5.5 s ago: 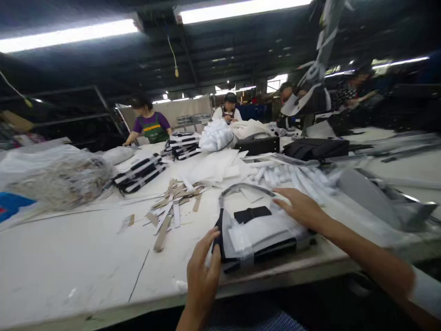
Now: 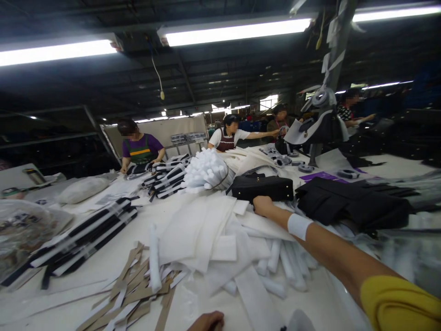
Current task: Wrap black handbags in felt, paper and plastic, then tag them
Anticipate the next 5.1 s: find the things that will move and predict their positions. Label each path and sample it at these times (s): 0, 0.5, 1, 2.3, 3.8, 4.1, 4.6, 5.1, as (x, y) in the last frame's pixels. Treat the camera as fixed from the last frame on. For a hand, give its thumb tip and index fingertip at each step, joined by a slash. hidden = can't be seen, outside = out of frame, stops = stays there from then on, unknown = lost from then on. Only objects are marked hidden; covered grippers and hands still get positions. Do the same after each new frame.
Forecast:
rolled black strap in plastic: hidden (275, 176) hidden hidden outside hidden hidden hidden
right hand: (251, 209)/(254, 204) (283, 174)/(281, 163) unknown

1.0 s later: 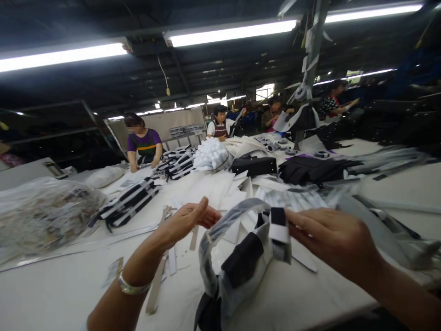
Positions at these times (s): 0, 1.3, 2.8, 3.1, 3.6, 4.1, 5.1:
black handbag wrapped in felt and plastic: (238, 271) (235, 291) (245, 270) (247, 269) (253, 271) (251, 279) (250, 279)
rolled black strap in plastic: (278, 232) (235, 242) (238, 218) (246, 220) (247, 217) (247, 220) (248, 215)
brown and white paper strip: hidden hidden (278, 235) (267, 235) (264, 235) (242, 243) (258, 232)
left hand: (212, 196)/(225, 219) (229, 230)/(234, 238) (230, 219)/(229, 218) (239, 220)/(238, 217) (247, 225)/(243, 216) (245, 229)/(243, 218) (247, 228)/(238, 212)
right hand: (289, 222)/(281, 211) (257, 234)/(253, 226) (294, 245)/(290, 248) (285, 247)/(278, 249) (254, 225)/(241, 224) (253, 218)/(235, 217) (257, 230)/(242, 218)

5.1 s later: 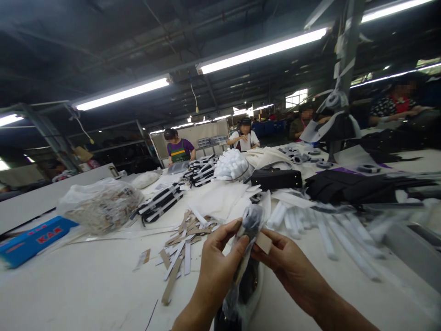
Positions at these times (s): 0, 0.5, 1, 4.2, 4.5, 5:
black handbag wrapped in felt and plastic: (244, 285) (249, 284) (248, 284) hidden (258, 290) (256, 304)
rolled black strap in plastic: (251, 226) (254, 222) (253, 224) hidden (267, 228) (260, 222)
brown and white paper strip: (258, 243) (246, 231) (241, 231) hidden (257, 239) (262, 241)
piece of clear tape: hidden hidden hidden outside (313, 283) (267, 264)
right hand: (255, 240)/(245, 228) (251, 233)/(249, 234) (248, 240)/(252, 242) outside (330, 296)/(319, 291) (269, 269)/(279, 282)

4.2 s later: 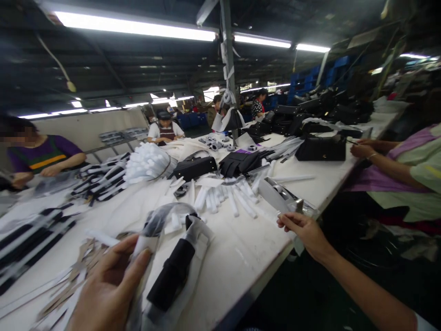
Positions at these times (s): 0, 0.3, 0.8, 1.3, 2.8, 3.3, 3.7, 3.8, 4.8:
black handbag wrapped in felt and plastic: hidden (171, 292) (167, 313) (167, 300) (159, 318) stops
rolled black strap in plastic: hidden (187, 218) (180, 215) (185, 216) (210, 235) stops
brown and white paper strip: hidden (172, 235) (177, 234) (169, 234) (192, 233) stops
piece of clear tape: (280, 217) (196, 258) (161, 264) hidden hidden hidden hidden hidden hidden
brown hang tag with string: hidden hidden hidden hidden hidden hidden (77, 276) (48, 287) (110, 267)
right hand: (281, 218)/(279, 219) (204, 263)/(203, 261) (160, 271)/(176, 274) (156, 254)/(172, 265) unknown

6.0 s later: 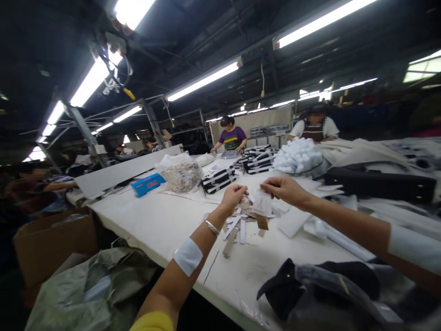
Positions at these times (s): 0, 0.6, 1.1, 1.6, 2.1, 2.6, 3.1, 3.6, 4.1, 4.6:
brown hang tag with string: (261, 217) (260, 219) (360, 221) outside outside outside outside (367, 328) (321, 271) (277, 269)
left hand: (248, 186)/(248, 188) (261, 175)/(260, 176) (331, 197)/(330, 188) (316, 263)/(328, 271) (337, 279)/(339, 278) (322, 261)/(326, 258) (305, 255)/(311, 245) (328, 281)/(331, 254) (341, 287)/(340, 252) (281, 271)/(277, 244)
right hand: (260, 186)/(263, 193) (258, 199)/(256, 178) (362, 236)/(345, 237) (334, 310)/(319, 290) (334, 274)/(315, 270) (335, 279)/(328, 290) (356, 322)/(346, 317) (360, 312)/(348, 301) (338, 284)/(323, 278) (347, 295)/(325, 270)

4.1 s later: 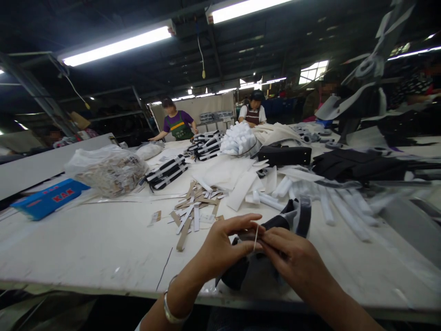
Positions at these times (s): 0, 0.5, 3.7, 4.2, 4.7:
brown hang tag with string: (249, 237) (215, 252) hidden hidden hidden
left hand: (261, 246)/(261, 217) (219, 252)/(214, 228) unknown
right hand: (261, 242)/(252, 242) (268, 245)/(254, 232) (363, 133)/(362, 133) unknown

